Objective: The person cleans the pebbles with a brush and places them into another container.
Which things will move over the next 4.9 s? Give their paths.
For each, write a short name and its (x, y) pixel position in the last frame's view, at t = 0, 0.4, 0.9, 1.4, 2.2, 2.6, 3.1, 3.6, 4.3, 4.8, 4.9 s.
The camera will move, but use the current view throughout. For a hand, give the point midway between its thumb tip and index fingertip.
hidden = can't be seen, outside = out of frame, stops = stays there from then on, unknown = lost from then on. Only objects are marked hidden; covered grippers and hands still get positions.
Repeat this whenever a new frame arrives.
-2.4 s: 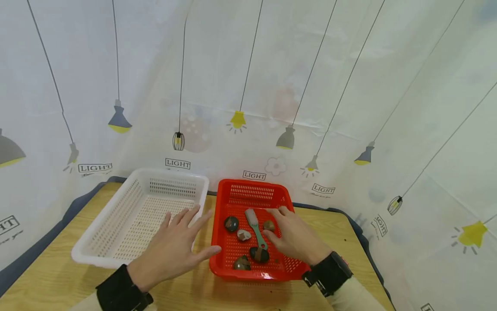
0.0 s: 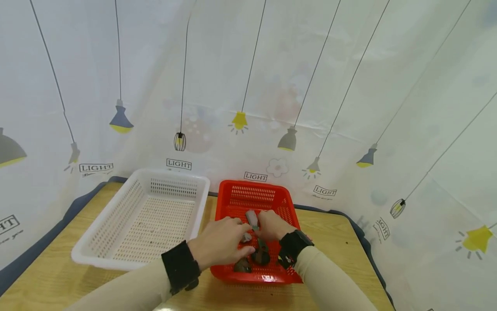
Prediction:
green scrub brush with white bristles: (256, 227) (256, 227) (256, 228) (256, 227) (259, 223) (263, 215) (270, 208) (278, 211) (287, 221) (292, 224) (292, 224)
left hand: (250, 240) (252, 241) (250, 238) (249, 236) (252, 230) (251, 231) (256, 234) (263, 236) (270, 239) (268, 244) (268, 245)
right hand: (257, 229) (257, 229) (258, 232) (259, 234) (263, 229) (268, 219) (274, 212) (281, 213) (288, 221) (292, 224) (293, 224)

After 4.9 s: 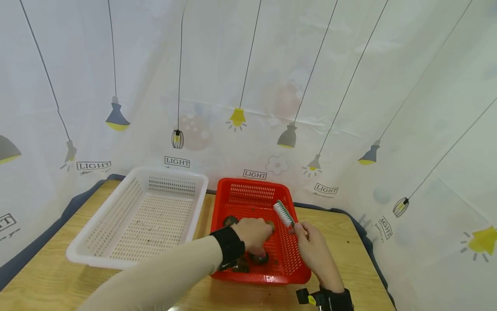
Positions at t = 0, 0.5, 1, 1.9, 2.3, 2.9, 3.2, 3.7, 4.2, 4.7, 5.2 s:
green scrub brush with white bristles: (291, 223) (294, 222) (294, 222) (294, 222) (294, 222) (292, 222) (291, 222) (286, 223) (283, 223) (273, 230) (269, 233)
dark pebble with a mud streak: (260, 258) (260, 258) (263, 257) (262, 254) (263, 244) (260, 230) (256, 223) (247, 217) (236, 221) (232, 225) (230, 228)
left hand: (266, 244) (262, 249) (261, 251) (262, 250) (267, 240) (260, 232) (259, 227) (256, 217) (250, 215) (242, 214) (240, 216)
right hand: (292, 224) (294, 223) (294, 223) (295, 223) (295, 223) (293, 222) (292, 222) (288, 223) (285, 226) (275, 232) (268, 232)

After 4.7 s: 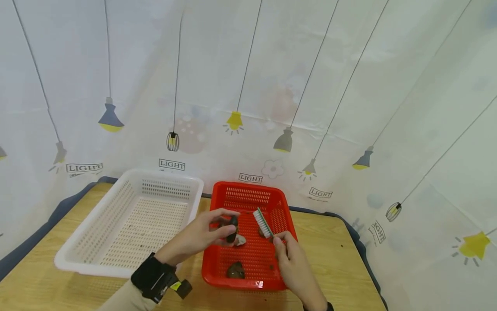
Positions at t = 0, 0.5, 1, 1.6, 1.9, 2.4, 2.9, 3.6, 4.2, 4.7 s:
green scrub brush with white bristles: (269, 234) (265, 237) (255, 240) (248, 244) (248, 244) (250, 240) stops
right hand: (271, 236) (265, 236) (256, 238) (249, 238) stops

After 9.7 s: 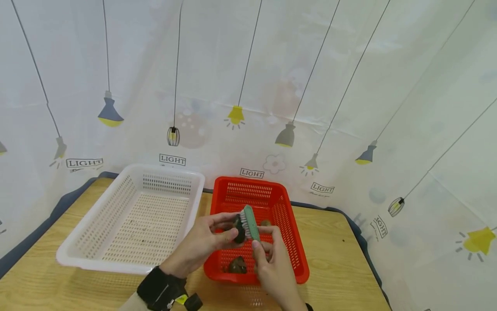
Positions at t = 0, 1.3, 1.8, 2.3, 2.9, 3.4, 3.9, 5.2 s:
dark pebble with a mud streak: (238, 231) (224, 225) (226, 227) (229, 226) (234, 225) stops

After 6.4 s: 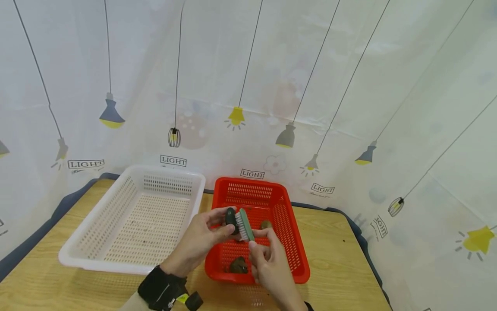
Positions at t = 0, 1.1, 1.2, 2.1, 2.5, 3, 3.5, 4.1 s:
green scrub brush with white bristles: (249, 236) (248, 228) (248, 228) (248, 229) (246, 228) (255, 227) (245, 234) (250, 233)

